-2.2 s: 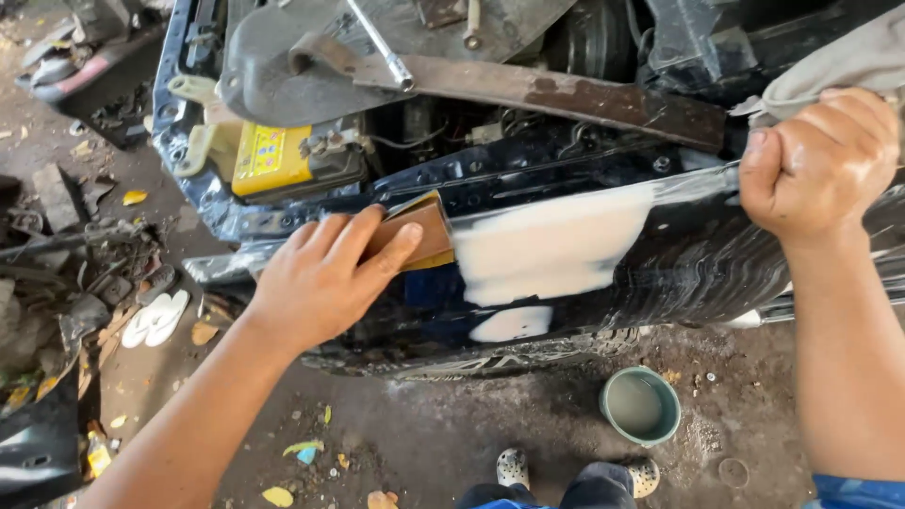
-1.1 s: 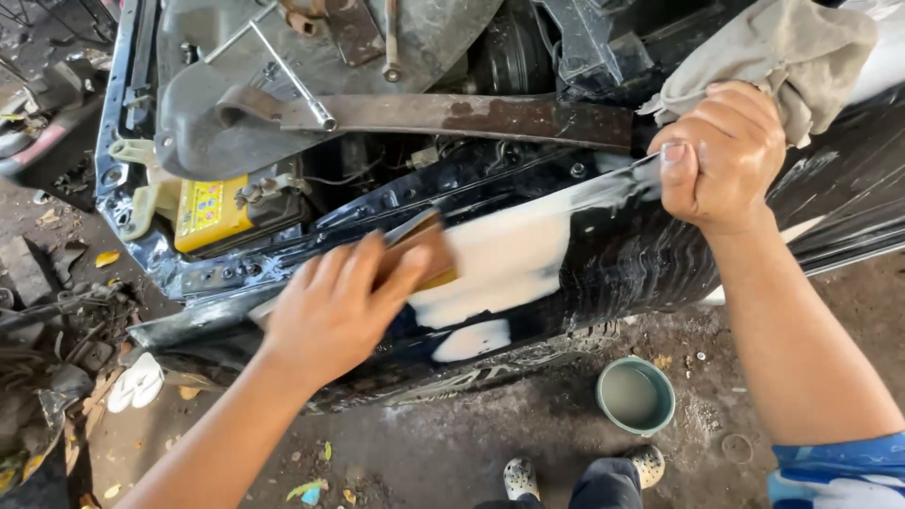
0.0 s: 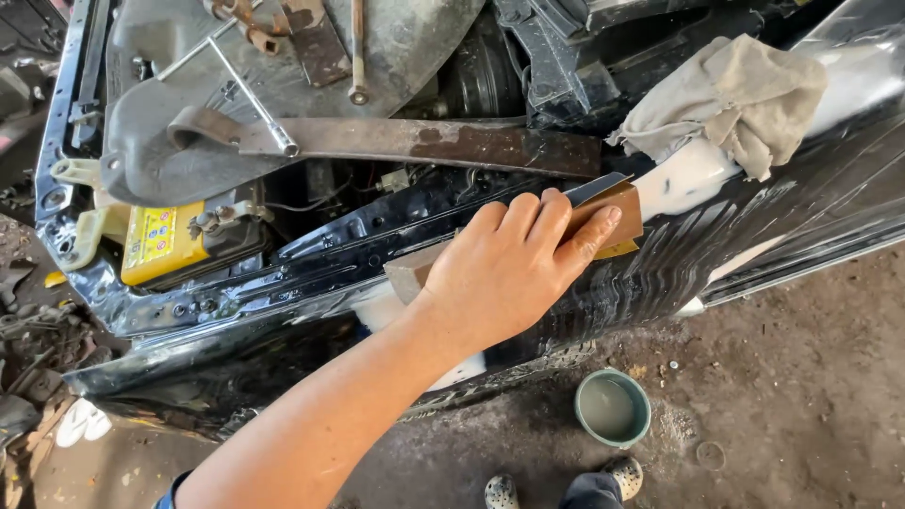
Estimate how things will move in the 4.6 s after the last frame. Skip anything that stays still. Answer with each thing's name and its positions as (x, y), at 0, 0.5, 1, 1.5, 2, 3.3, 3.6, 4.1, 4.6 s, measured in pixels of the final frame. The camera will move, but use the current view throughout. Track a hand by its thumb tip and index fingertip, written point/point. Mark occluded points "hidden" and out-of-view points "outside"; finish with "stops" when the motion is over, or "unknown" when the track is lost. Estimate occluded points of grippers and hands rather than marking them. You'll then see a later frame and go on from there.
wooden sanding block wrapped in sandpaper: (520, 247) (527, 241) (385, 282) (442, 273) (492, 248) (567, 370) (764, 285) (825, 213) (640, 256)
left hand: (553, 253)/(613, 203) (563, 247)/(620, 197) (412, 286)/(465, 237) (459, 274)/(509, 227) (501, 255)/(563, 203) (619, 385)/(627, 354) (693, 379)/(677, 267) (449, 334)/(380, 277) (152, 359)/(165, 391)

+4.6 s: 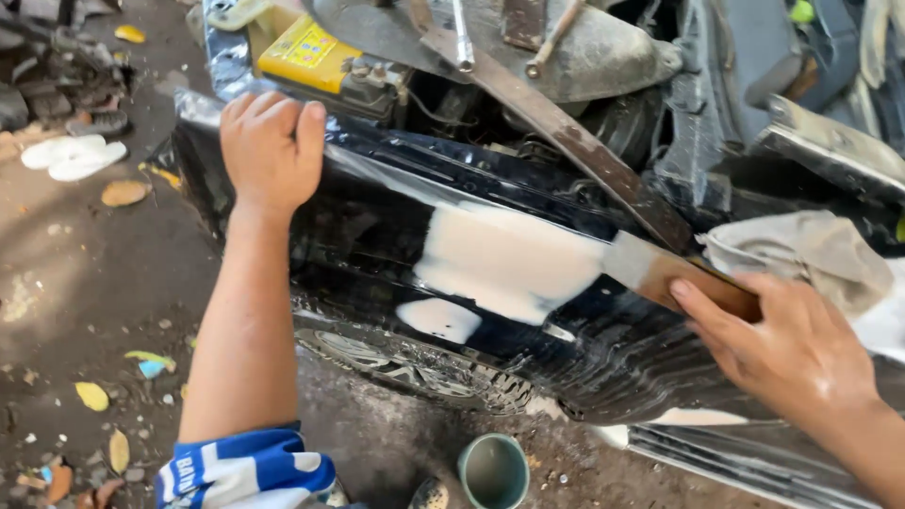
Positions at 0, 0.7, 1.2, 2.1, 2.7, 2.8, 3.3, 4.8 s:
wooden sanding block wrapped in sandpaper: (721, 301) (577, 235) (626, 262) (676, 273) (688, 306) (633, 277) (651, 266) (712, 227)
left hand: (315, 101)/(293, 133) (308, 108)/(294, 134) (314, 125)/(298, 147) (319, 122)/(303, 147) (327, 129)/(312, 154) (326, 130)/(310, 154) (327, 126)/(310, 152) (309, 110)/(295, 135)
right hand: (687, 316)/(660, 275) (572, 242)/(516, 224) (579, 274)/(587, 270) (640, 283)/(596, 262) (644, 312)/(615, 287) (609, 293)/(566, 268) (625, 278)/(604, 252) (645, 245)/(668, 198)

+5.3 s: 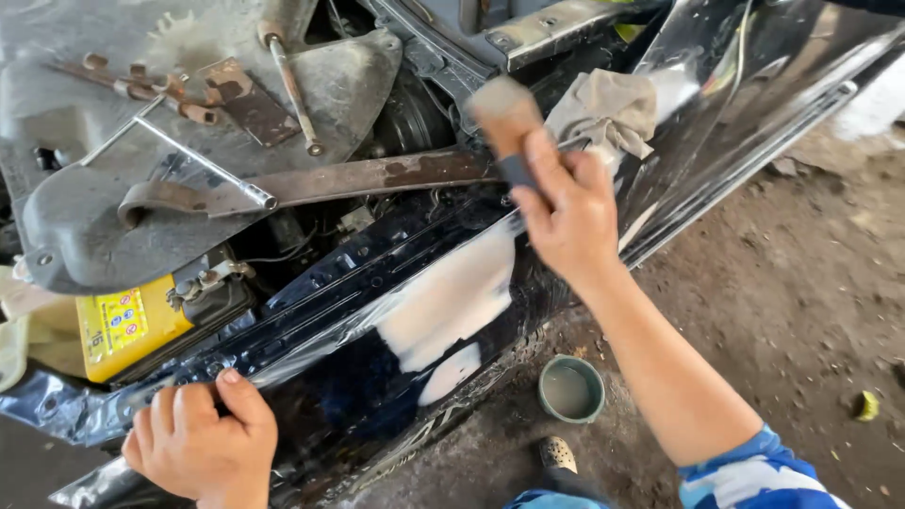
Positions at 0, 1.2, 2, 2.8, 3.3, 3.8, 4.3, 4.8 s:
wooden sanding block wrapped in sandpaper: (530, 158) (475, 224) (420, 232) (522, 272) (538, 255) (572, 243) (605, 211) (599, 206)
left hand: (227, 374)/(220, 412) (246, 379)/(225, 374) (234, 384)/(215, 386) (241, 422)/(250, 458) (245, 419)/(252, 456) (246, 416)/(253, 452) (246, 423)/(257, 455) (234, 429)/(246, 451)
right hand: (484, 193)/(503, 164) (463, 255)/(466, 210) (422, 253)/(431, 227) (527, 276)/(495, 292) (531, 264)/(510, 281) (563, 262)/(536, 268) (573, 231)/(560, 219) (572, 234)/(553, 229)

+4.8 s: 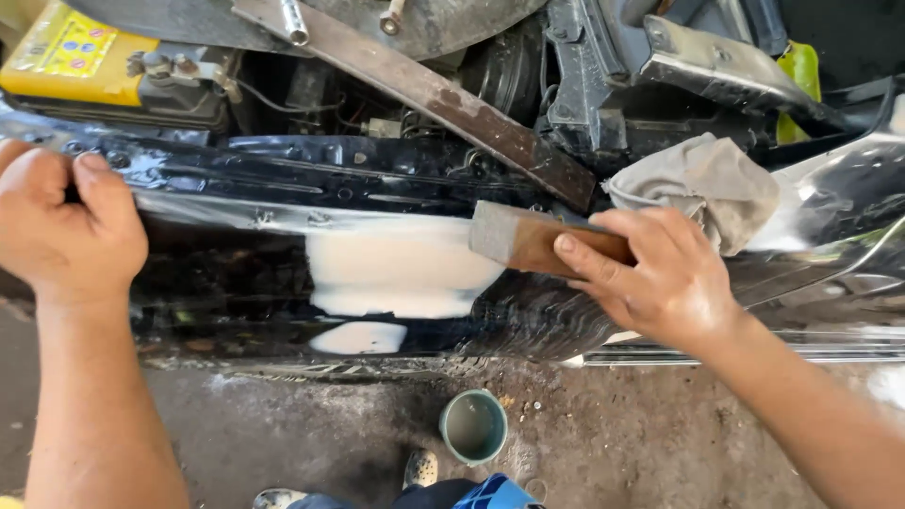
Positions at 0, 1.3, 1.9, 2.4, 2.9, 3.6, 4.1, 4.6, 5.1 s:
wooden sanding block wrapped in sandpaper: (591, 252) (702, 351) (664, 349) (645, 348) (615, 355) (623, 277) (340, 191) (313, 189) (318, 200)
gray cloth rag: (699, 189) (699, 189) (695, 178) (631, 210) (300, 161) (501, 207) (131, 122) (146, 135) (163, 139)
left hand: (84, 189)/(81, 219) (372, 220)/(284, 145) (772, 259)/(776, 149) (680, 236)/(718, 212) (323, 173)/(329, 171) (470, 216)/(485, 183) (155, 131)/(121, 76) (154, 139)/(124, 93) (165, 140)/(137, 98)
right hand: (542, 259)/(524, 237) (682, 368)/(724, 334) unknown

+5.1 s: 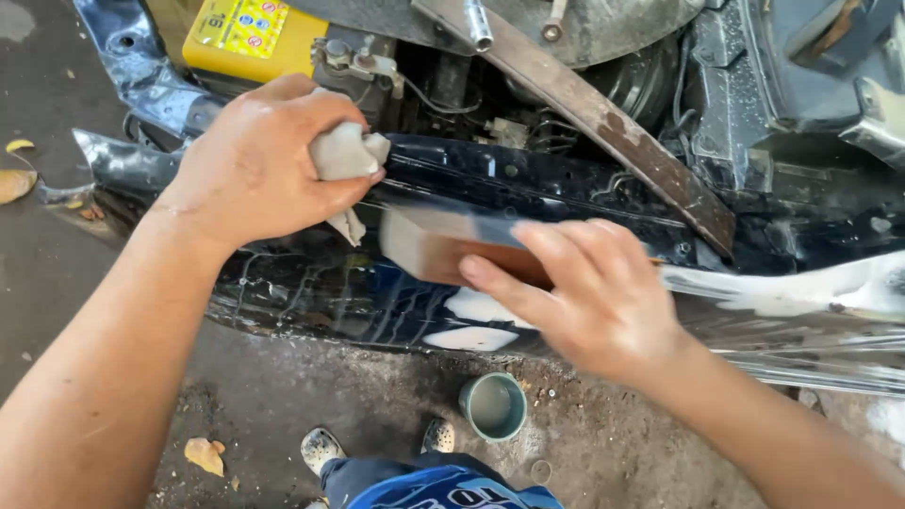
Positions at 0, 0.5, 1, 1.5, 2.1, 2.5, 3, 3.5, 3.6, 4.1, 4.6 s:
wooden sanding block wrapped in sandpaper: (516, 254) (512, 257) (482, 229) (483, 243) (455, 218) (499, 199) (496, 203) (450, 189) (520, 194) (645, 211) (737, 223)
gray cloth rag: (344, 163) (344, 158) (331, 142) (328, 157) (303, 142) (311, 139) (330, 154) (311, 138) (318, 131) (338, 133) (318, 126)
left hand: (376, 178)/(356, 134) (379, 176)/(358, 132) (366, 164)/(354, 121) (365, 163)/(356, 124) (347, 153)/(352, 108) (360, 147)/(355, 103) (366, 152)/(379, 112) (299, 147)/(341, 103) (303, 141)/(340, 98) (332, 139)/(362, 102) (323, 140)/(351, 100)
right hand: (538, 285)/(494, 268) (524, 277)/(480, 268) (504, 267)/(458, 246) (499, 262)/(464, 243) (480, 205)/(495, 214) (525, 228)/(554, 203) (506, 232)/(542, 190) (425, 218)/(499, 179) (492, 213)/(571, 181) (595, 219)/(690, 215) (706, 218)/(760, 236)

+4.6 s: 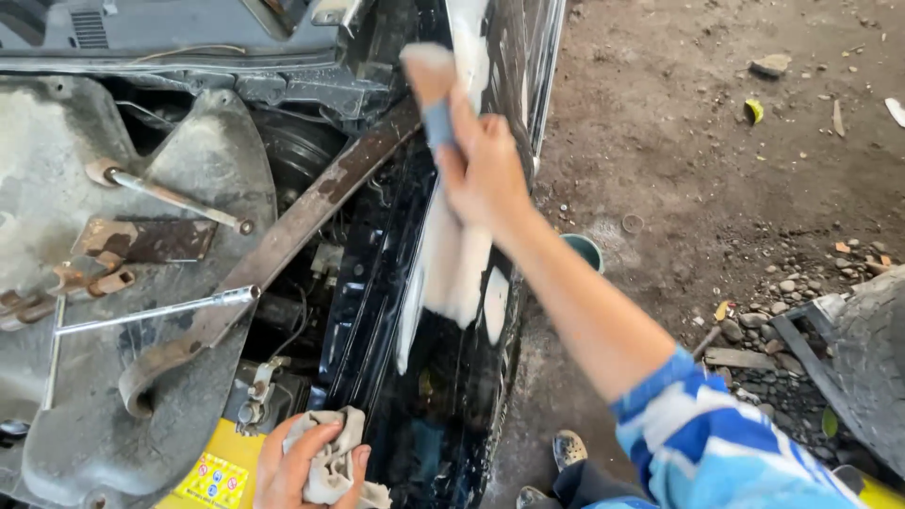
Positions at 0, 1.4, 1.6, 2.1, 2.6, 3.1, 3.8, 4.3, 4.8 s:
wooden sanding block wrapped in sandpaper: (447, 127) (420, 160) (401, 221) (402, 229) (378, 286) (399, 283) (682, 364) (663, 375) (569, 429)
gray cloth rag: (337, 455) (335, 445) (337, 448) (337, 445) (331, 447) (308, 408) (491, 122) (476, 191) (377, 458)
left hand: (363, 448)/(332, 422) (367, 444)/(337, 415) (364, 442)/(334, 415) (365, 440)/(334, 417) (365, 438)/(330, 417) (349, 409)/(317, 386) (496, 131)/(489, 107) (471, 212)/(475, 190) (405, 490)/(371, 454)
right hand: (441, 147)/(457, 114) (416, 198)/(419, 142) (406, 249)/(409, 190) (411, 207)/(429, 196) (397, 237)/(394, 256) (422, 304)/(415, 258) (678, 379)/(699, 339) (663, 381)/(679, 336) (569, 432)/(587, 385)

